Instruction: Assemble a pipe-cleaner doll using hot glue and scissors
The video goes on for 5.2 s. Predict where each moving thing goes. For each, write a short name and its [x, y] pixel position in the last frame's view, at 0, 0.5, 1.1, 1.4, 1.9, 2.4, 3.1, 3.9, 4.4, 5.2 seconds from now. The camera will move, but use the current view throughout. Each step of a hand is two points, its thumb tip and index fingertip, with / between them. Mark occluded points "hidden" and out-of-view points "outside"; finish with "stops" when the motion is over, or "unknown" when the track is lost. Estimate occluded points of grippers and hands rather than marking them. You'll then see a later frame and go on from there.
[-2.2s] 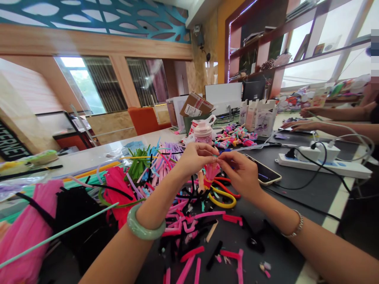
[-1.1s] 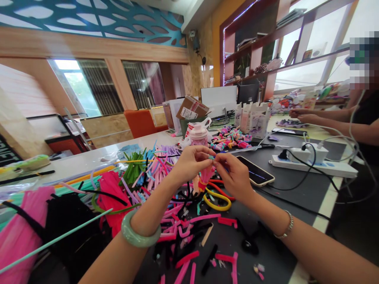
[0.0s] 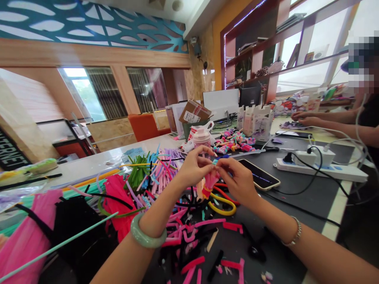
pipe-cleaner doll with pink skirt: [208, 185] [207, 185] [205, 187] [204, 187] [204, 187] [203, 188] [199, 189] stops
left hand: [218, 168]/[213, 157] [218, 170]/[212, 159] [221, 173]/[204, 165] [215, 174]/[199, 166] [211, 172]/[198, 168] [213, 174]/[202, 170] [203, 172]/[203, 174] [202, 173]/[207, 174] [204, 173]/[209, 173] [207, 173]/[210, 172]
right hand: [218, 168]/[216, 170] [217, 167]/[214, 170] [214, 171]/[208, 169] [213, 172]/[208, 171] [213, 172]/[208, 170] [214, 172]/[208, 170] [211, 176]/[210, 169] [210, 175]/[211, 170] stops

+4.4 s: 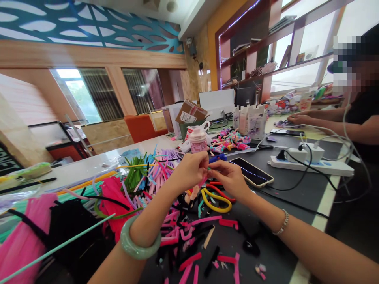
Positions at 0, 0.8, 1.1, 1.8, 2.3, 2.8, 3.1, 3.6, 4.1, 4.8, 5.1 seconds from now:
pipe-cleaner doll with pink skirt: [196, 188] [196, 190] [194, 191] [197, 187] [201, 185] [202, 182] [201, 176] [199, 175] [202, 175] [208, 167] [205, 168]
left hand: [199, 172]/[204, 171] [202, 172]/[205, 171] [202, 172]/[204, 170] [202, 169]/[204, 169] [208, 165]/[214, 158] [211, 165]/[213, 162] [207, 160]/[199, 145] [203, 157]/[193, 141] [206, 156]/[195, 140] [194, 149]/[189, 147] [193, 152]/[192, 149]
right hand: [208, 172]/[207, 170] [207, 172]/[206, 171] [207, 171]/[207, 169] [209, 167]/[211, 169] [211, 163]/[212, 164] [212, 168]/[210, 165] [214, 167]/[210, 163] [208, 164]/[206, 171] [198, 180]/[200, 175] [205, 170]/[202, 171] [203, 174]/[200, 169]

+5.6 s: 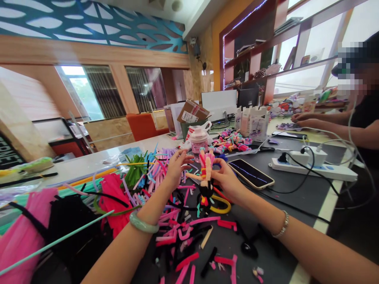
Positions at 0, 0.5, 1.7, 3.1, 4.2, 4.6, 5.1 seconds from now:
pipe-cleaner doll with pink skirt: [206, 170] [206, 178] [206, 164] [209, 175] [191, 171] [193, 180] [195, 183]
left hand: [187, 151]/[188, 151] [186, 154]/[188, 149] [190, 157]/[196, 159] [215, 172]/[211, 161] [186, 164]/[190, 160] [194, 174]/[197, 161] [196, 179]/[201, 166]
right hand: [205, 170]/[211, 164] [205, 174]/[206, 170] [214, 162]/[215, 160] [217, 159]/[216, 163] [206, 180]/[208, 182] [207, 169]/[204, 160] [209, 170]/[207, 171]

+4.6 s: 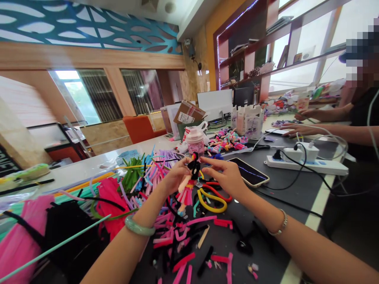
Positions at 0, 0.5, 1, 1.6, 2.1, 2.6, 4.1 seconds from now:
pipe-cleaner doll with pink skirt: [189, 181] [191, 184] [187, 186] [188, 188] [187, 177] [184, 166] [191, 171]
left hand: [189, 175]/[192, 162] [192, 180]/[196, 167] [187, 178]/[197, 164] [190, 179]/[200, 172] [190, 165]/[191, 161] [181, 156]/[178, 156] [197, 172]/[193, 172]
right hand: [202, 169]/[199, 161] [203, 171]/[202, 172] [209, 162]/[214, 176] [204, 171]/[201, 175] [212, 161]/[209, 159] [201, 173]/[204, 175] [200, 168]/[202, 169]

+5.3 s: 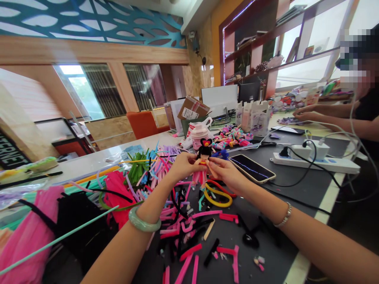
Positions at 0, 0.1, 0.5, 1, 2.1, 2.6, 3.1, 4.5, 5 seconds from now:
pipe-cleaner doll with pink skirt: [201, 166] [202, 166] [207, 165] [209, 165] [204, 169] [201, 173] [197, 173] [204, 192] [201, 187]
left hand: [210, 169]/[202, 169] [209, 168]/[202, 168] [214, 162]/[206, 166] [209, 164]/[198, 175] [201, 165]/[195, 161] [204, 160]/[208, 157] [201, 151]/[199, 143] [202, 172]/[202, 166] [200, 167]/[202, 162]
right hand: [206, 163]/[203, 163] [207, 163]/[203, 161] [211, 158]/[197, 172] [211, 155]/[209, 180] [204, 165]/[202, 174] [199, 171]/[203, 178] [200, 171]/[207, 181] [206, 170]/[202, 171] [261, 182]/[262, 184]

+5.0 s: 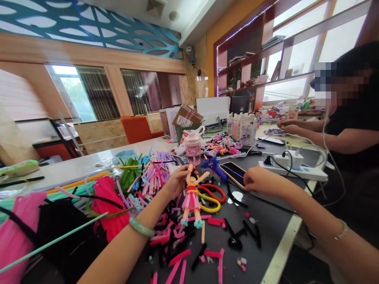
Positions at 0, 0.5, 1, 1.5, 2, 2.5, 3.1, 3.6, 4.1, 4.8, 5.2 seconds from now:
pipe-cleaner doll with pink skirt: [192, 193] [190, 196] [192, 198] [193, 200] stops
left hand: [191, 174]/[193, 169] [193, 176]/[197, 174] [194, 178]/[198, 175] [196, 180]/[200, 177] [199, 181]/[201, 179] stops
right hand: [247, 188]/[248, 191] [231, 182]/[236, 173] [235, 178]/[240, 159] [240, 154]/[241, 152] [239, 160]/[238, 162] [238, 159]/[239, 160] [237, 160]/[237, 157] [241, 160]/[244, 168] [241, 158]/[241, 165] [244, 156]/[248, 162] [244, 155]/[246, 159]

